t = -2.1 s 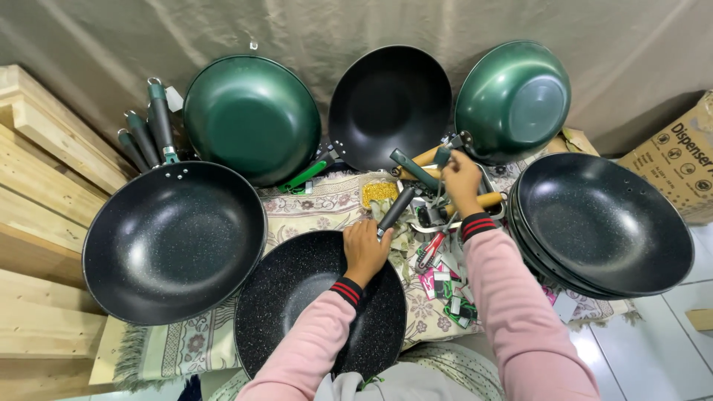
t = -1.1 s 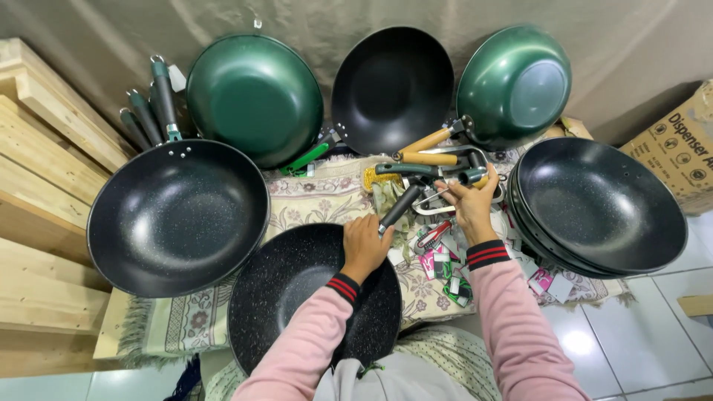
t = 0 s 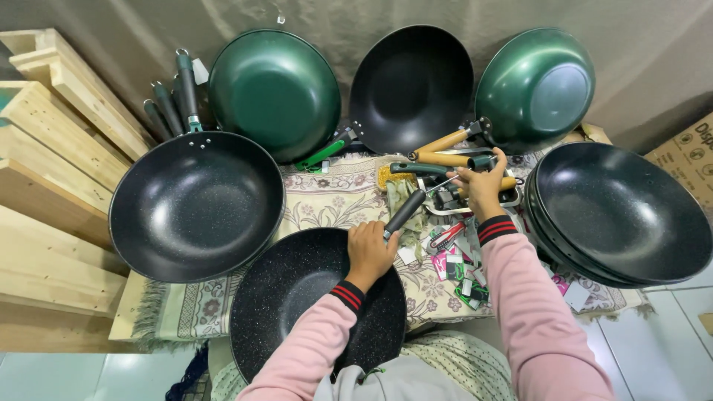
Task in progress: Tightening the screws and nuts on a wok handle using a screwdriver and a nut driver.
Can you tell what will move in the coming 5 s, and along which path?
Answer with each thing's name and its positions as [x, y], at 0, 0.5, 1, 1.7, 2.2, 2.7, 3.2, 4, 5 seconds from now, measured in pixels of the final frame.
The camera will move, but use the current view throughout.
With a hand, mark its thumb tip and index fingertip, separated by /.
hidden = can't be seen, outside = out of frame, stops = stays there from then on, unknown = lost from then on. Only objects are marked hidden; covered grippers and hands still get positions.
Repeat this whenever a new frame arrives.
green handle end cap with ring bolt: [479, 164] [452, 169] [448, 171] [445, 169] [439, 171] [430, 180] [426, 186] stops
right hand: [460, 168]/[495, 147] [434, 179]/[460, 155] [432, 177]/[455, 158] [431, 174]/[451, 157] [420, 177]/[439, 157] [425, 175]/[429, 169] stops

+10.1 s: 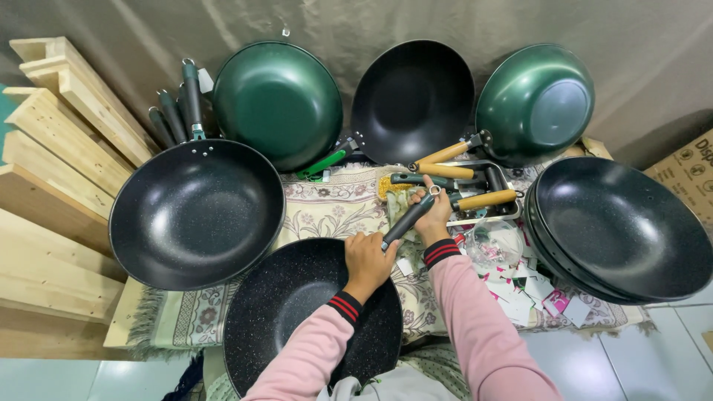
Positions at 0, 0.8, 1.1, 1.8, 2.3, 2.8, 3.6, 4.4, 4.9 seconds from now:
right hand: [443, 188]/[425, 176] [441, 189]/[425, 175] [438, 184]/[428, 177] [443, 186]/[426, 176] [427, 187]/[431, 180] [445, 186]/[430, 182] stops

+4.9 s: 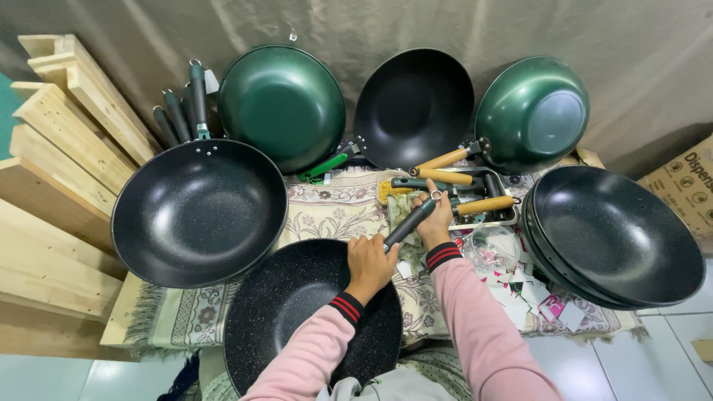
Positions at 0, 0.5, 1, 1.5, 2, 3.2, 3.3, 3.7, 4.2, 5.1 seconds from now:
right hand: [447, 190]/[428, 179] [428, 191]/[429, 185] [441, 192]/[430, 185] [439, 188]/[434, 192] [430, 190]/[432, 188] [429, 191]/[428, 186] [428, 194]/[429, 187] [442, 190]/[433, 194] [446, 192]/[433, 193] [438, 188]/[430, 192]

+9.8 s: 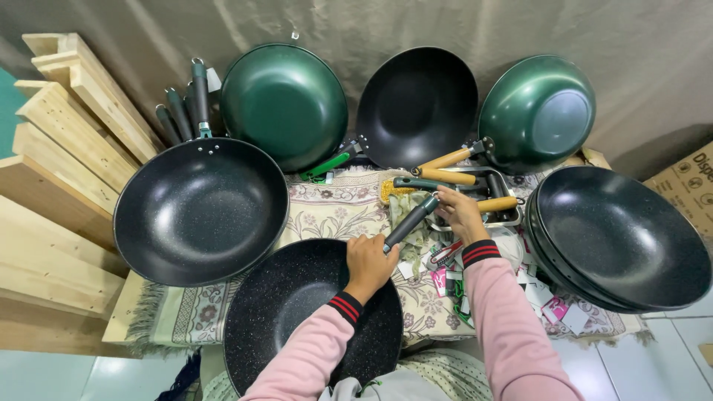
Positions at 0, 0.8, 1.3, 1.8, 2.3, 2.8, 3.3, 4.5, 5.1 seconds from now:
right hand: [436, 192]/[439, 186] [430, 191]/[430, 188] [434, 186]/[437, 181] [435, 193]/[437, 193] [434, 191]/[436, 192] [431, 184]/[425, 183] [425, 188]/[427, 186] stops

